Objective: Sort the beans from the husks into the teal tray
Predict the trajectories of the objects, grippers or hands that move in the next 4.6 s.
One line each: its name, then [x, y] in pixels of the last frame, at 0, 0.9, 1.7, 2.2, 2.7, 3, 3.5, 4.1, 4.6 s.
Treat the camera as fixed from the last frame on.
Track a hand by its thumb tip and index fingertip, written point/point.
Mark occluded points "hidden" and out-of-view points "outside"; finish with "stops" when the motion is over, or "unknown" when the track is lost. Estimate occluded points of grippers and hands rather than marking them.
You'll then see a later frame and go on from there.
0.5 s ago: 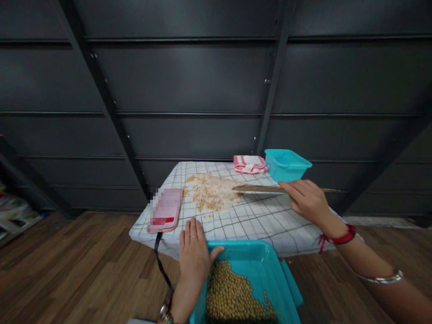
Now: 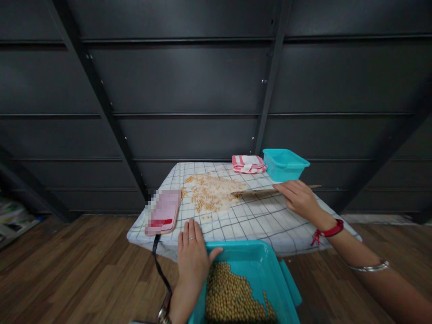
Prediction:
brown cardboard strip: [269, 192] [269, 195] [267, 196] [271, 201] [271, 201] [273, 204] [273, 207] [272, 207] [273, 211]
right hand: [288, 192]/[272, 188] [289, 194]/[272, 189] [289, 195]/[272, 192] [295, 202]/[275, 198] [294, 201]/[275, 197] [296, 203]/[278, 200] [300, 207]/[280, 205] [297, 207]/[278, 204] [301, 211]/[279, 209]

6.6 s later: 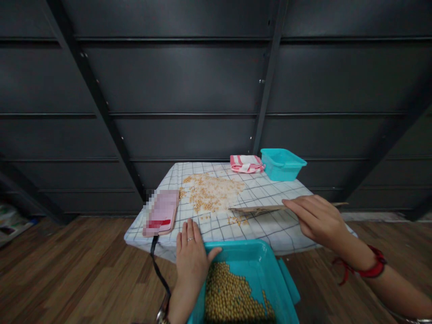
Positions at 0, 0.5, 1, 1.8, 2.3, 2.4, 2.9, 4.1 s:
brown cardboard strip: [277, 210] [274, 214] [275, 213] [273, 214] [273, 222] [274, 217] stops
right hand: [304, 212]/[280, 205] [302, 214]/[280, 209] [302, 213]/[281, 210] [300, 214]/[279, 213] [303, 222]/[281, 219] [304, 219]/[282, 215] [306, 217]/[283, 213] [301, 210]/[281, 208]

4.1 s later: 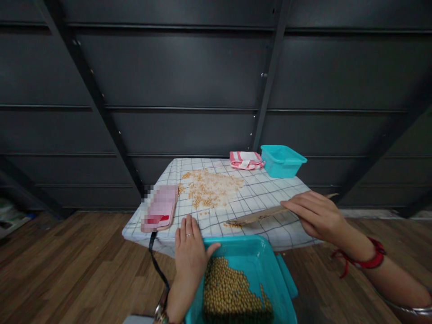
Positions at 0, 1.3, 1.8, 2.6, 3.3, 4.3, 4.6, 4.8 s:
brown cardboard strip: [273, 212] [268, 222] [268, 232] [277, 197] [270, 179] [228, 191] stops
right hand: [301, 207]/[281, 206] [292, 220]/[270, 218] [292, 231]/[274, 230] [301, 199]/[280, 192] [286, 182]/[271, 178] [245, 185]/[231, 184] [252, 193]/[236, 193] [249, 193]/[235, 192]

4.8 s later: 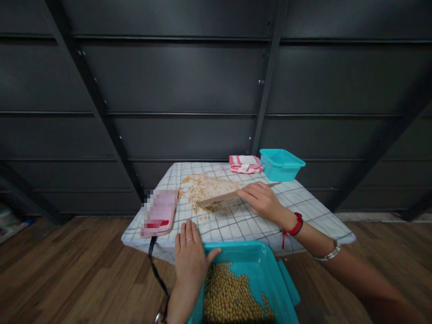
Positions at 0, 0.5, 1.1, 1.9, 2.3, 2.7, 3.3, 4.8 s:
brown cardboard strip: [232, 196] [232, 202] [232, 208] [231, 212] [231, 208] [236, 214] [238, 215] [241, 216]
right hand: [250, 196]/[236, 195] [252, 201]/[236, 200] [252, 207]/[236, 206] [249, 212]/[235, 211] [252, 206]/[235, 205] [257, 212]/[240, 212] [261, 211]/[243, 211] [268, 212]/[251, 212]

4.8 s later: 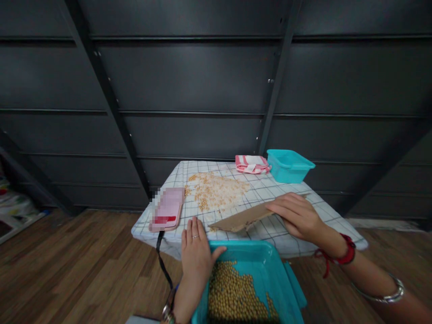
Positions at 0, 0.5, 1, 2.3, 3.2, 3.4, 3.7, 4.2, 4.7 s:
brown cardboard strip: [255, 214] [254, 211] [257, 219] [263, 224] [266, 223] [269, 219] [275, 214] [280, 219] [279, 223]
right hand: [282, 211]/[266, 210] [279, 208]/[262, 207] [285, 214]/[267, 214] [294, 218]/[274, 217] [296, 219]/[277, 217] [299, 217]/[280, 215] [305, 213]/[285, 211] [309, 218]/[291, 216] [310, 222]/[289, 221]

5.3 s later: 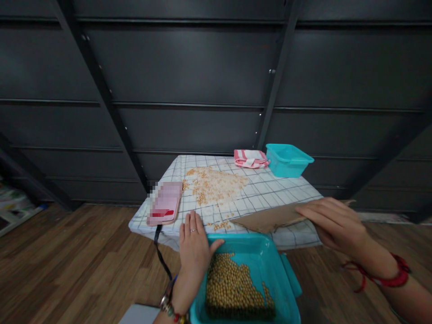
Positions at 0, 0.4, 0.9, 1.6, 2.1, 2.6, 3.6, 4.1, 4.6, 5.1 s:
brown cardboard strip: [285, 216] [278, 214] [280, 219] [281, 222] [279, 218] [279, 218] [280, 207] [277, 208] [276, 209] [279, 217]
right hand: [317, 216]/[295, 214] [309, 213]/[287, 211] [313, 217]/[290, 215] [314, 220]/[294, 219] [312, 217]/[290, 216] [311, 216]/[289, 215] [310, 206]/[288, 202] [303, 206]/[282, 202] [304, 207]/[283, 205] [309, 214]/[288, 213]

